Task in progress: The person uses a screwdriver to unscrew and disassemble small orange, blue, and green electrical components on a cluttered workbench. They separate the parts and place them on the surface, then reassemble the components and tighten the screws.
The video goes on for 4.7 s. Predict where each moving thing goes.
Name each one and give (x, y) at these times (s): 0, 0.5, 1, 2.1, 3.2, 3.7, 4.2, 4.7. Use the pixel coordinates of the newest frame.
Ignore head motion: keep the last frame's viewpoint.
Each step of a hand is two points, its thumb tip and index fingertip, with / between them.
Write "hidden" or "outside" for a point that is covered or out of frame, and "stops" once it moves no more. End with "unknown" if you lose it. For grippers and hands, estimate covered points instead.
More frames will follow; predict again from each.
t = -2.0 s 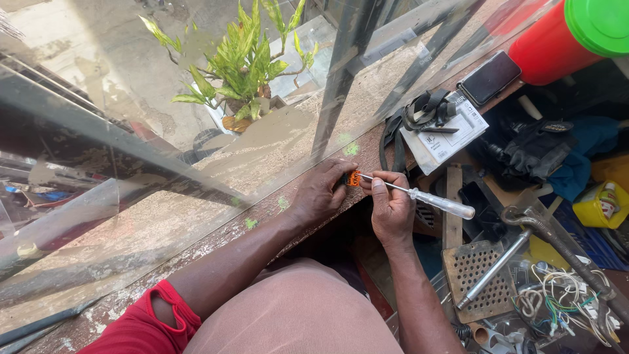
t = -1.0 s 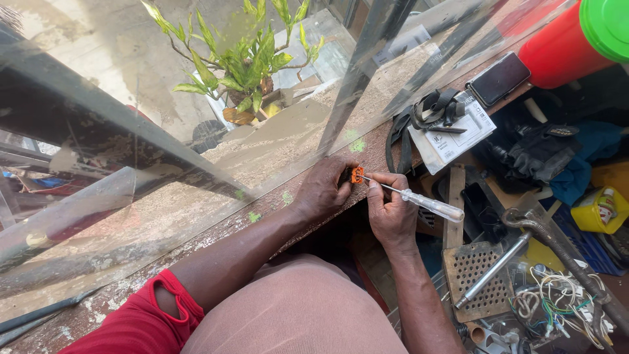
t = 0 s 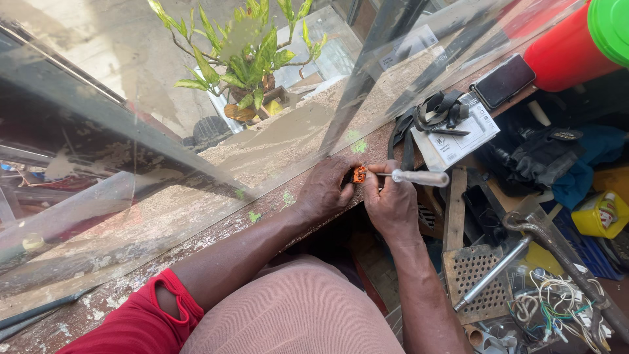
clear-handled screwdriver: (405, 176) (400, 204) (421, 199) (425, 200) (436, 198) (430, 199) (426, 203) (435, 199)
orange connector cap: (360, 174) (360, 176) (362, 178) (367, 184) stops
left hand: (352, 185)/(358, 162) (355, 188)/(359, 164) (360, 188)/(361, 168) (365, 197)/(363, 176) (360, 192)/(366, 170) (362, 190)/(369, 165) (364, 192)/(370, 167) (367, 196)/(371, 169)
right hand: (369, 173)/(375, 168) (365, 184)/(370, 178) (378, 182)/(382, 180) (392, 186)/(396, 183) (395, 187)/(393, 181) (388, 186)/(391, 180) (387, 187)/(388, 183) (398, 188)/(400, 181)

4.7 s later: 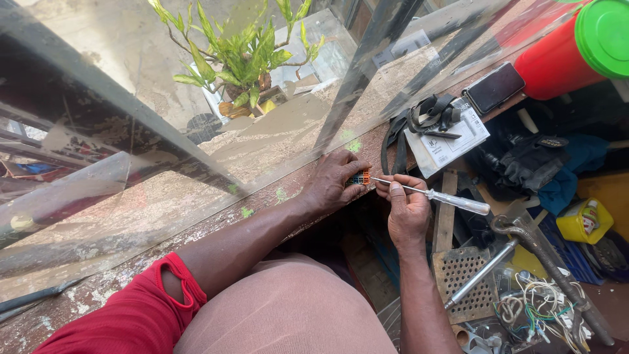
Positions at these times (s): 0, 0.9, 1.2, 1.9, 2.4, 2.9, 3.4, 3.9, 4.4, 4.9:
clear-handled screwdriver: (430, 195) (428, 195) (429, 195) (418, 198) (425, 175) (437, 191) (421, 198) (417, 196) (409, 206) (412, 206)
left hand: (364, 191)/(369, 165) (361, 186)/(367, 161) (359, 184)/(366, 159) stops
right hand: (395, 183)/(397, 176) (390, 182)/(392, 177) (390, 182)/(391, 177) (380, 182)/(381, 177) (382, 171)/(380, 168) (392, 180)/(393, 175) (380, 185)/(382, 179) (376, 184)/(376, 177) stops

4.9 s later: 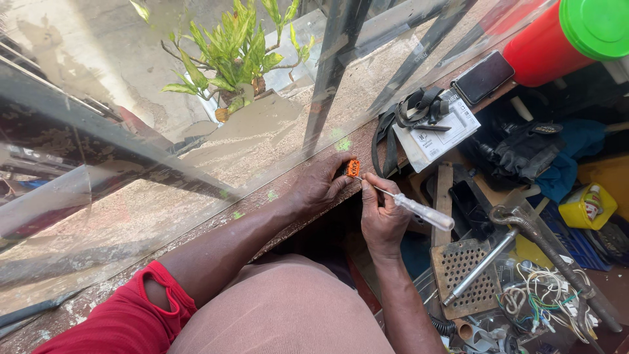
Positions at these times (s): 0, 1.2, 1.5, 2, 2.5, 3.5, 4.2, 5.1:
clear-handled screwdriver: (404, 202) (418, 172) (420, 176) (416, 193) (413, 192) (402, 196) (399, 199) (397, 195)
left hand: (349, 180)/(353, 155) (343, 166)/(354, 152) (346, 172)/(349, 147) (353, 185)/(349, 162) (352, 186)/(346, 164) (350, 183)/(349, 159) (349, 188)/(349, 154) (339, 175)/(346, 146)
right hand: (364, 181)/(367, 175) (374, 163)/(375, 158) (382, 165)/(376, 164) (381, 176)/(377, 173) (375, 184)/(379, 175) (370, 186)/(372, 179) (370, 182)/(373, 177) (377, 181)/(381, 174)

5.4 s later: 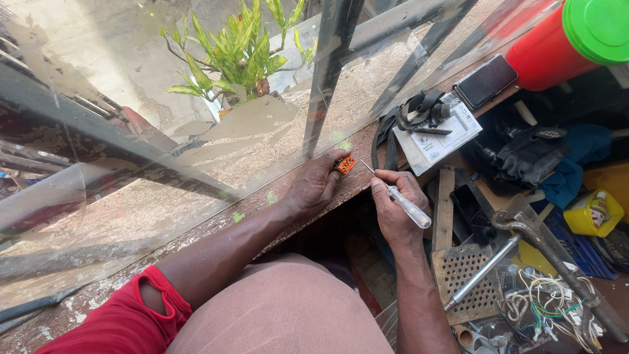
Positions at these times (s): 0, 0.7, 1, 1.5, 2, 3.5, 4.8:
clear-handled screwdriver: (395, 193) (403, 192) (405, 193) (400, 193) (391, 189) (401, 183) (389, 166)
blue and green connector block: (338, 165) (351, 172) (347, 171) (345, 168) (343, 166) (351, 178) (340, 170)
left hand: (339, 174)/(347, 151) (338, 183)/(345, 162) (337, 184)/(340, 157) (345, 182)/(340, 157) (334, 179)/(333, 153) (350, 169)/(350, 159) (344, 178)/(343, 160)
right hand: (374, 180)/(377, 174) (394, 176)/(381, 175) (394, 178)/(389, 169) (400, 178)/(384, 173) (382, 178)/(379, 168) (404, 165)/(395, 160) (396, 149)/(379, 158)

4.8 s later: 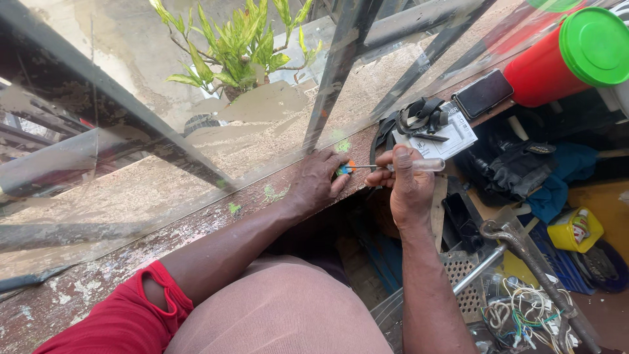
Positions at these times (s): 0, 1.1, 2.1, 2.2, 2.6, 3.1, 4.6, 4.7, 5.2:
clear-handled screwdriver: (395, 166) (394, 174) (388, 188) (389, 191) (388, 196) (390, 194) (391, 187) stops
left hand: (347, 177)/(347, 159) (349, 177)/(346, 155) (347, 172)/(345, 163) (348, 172)/(346, 161) (350, 176)/(347, 163) (350, 179)/(346, 175) (349, 181)/(353, 152) stops
right hand: (404, 150)/(386, 158) (386, 166)/(395, 166) (377, 182)/(384, 180) (379, 187)/(387, 182) (387, 199)/(387, 184) (398, 198)/(397, 187) (399, 184)/(393, 178) stops

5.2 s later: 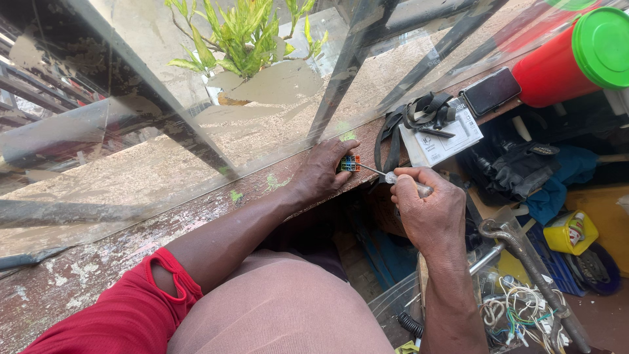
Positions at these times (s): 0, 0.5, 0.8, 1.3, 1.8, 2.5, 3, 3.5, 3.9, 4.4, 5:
clear-handled screwdriver: (395, 179) (396, 180) (395, 178) (387, 169) (389, 165) (390, 150) (392, 149) (402, 160) (389, 164) (397, 168) (406, 180)
orange connector cap: (357, 163) (356, 163) (357, 164) (356, 167) (355, 162) (354, 164) (355, 163) (371, 170) (371, 166) (367, 154) (367, 154)
left hand: (351, 171)/(356, 143) (351, 171)/(356, 143) (351, 174)/(358, 143) (352, 175)/(360, 147) (350, 173)/(358, 142) (351, 178)/(350, 156) (351, 177)/(349, 156) (348, 174)/(347, 154) (346, 172)/(350, 150) (340, 168)/(344, 147) (343, 171)/(340, 146)
right hand: (403, 177)/(396, 172) (404, 178)/(399, 172) (404, 177)/(398, 171) (399, 165)/(394, 167) (399, 155)/(391, 154) (392, 143)/(392, 145) (393, 144)/(391, 149) (418, 158)/(408, 160) (383, 175)/(388, 161) (399, 181)/(399, 166) (422, 179)/(421, 179)

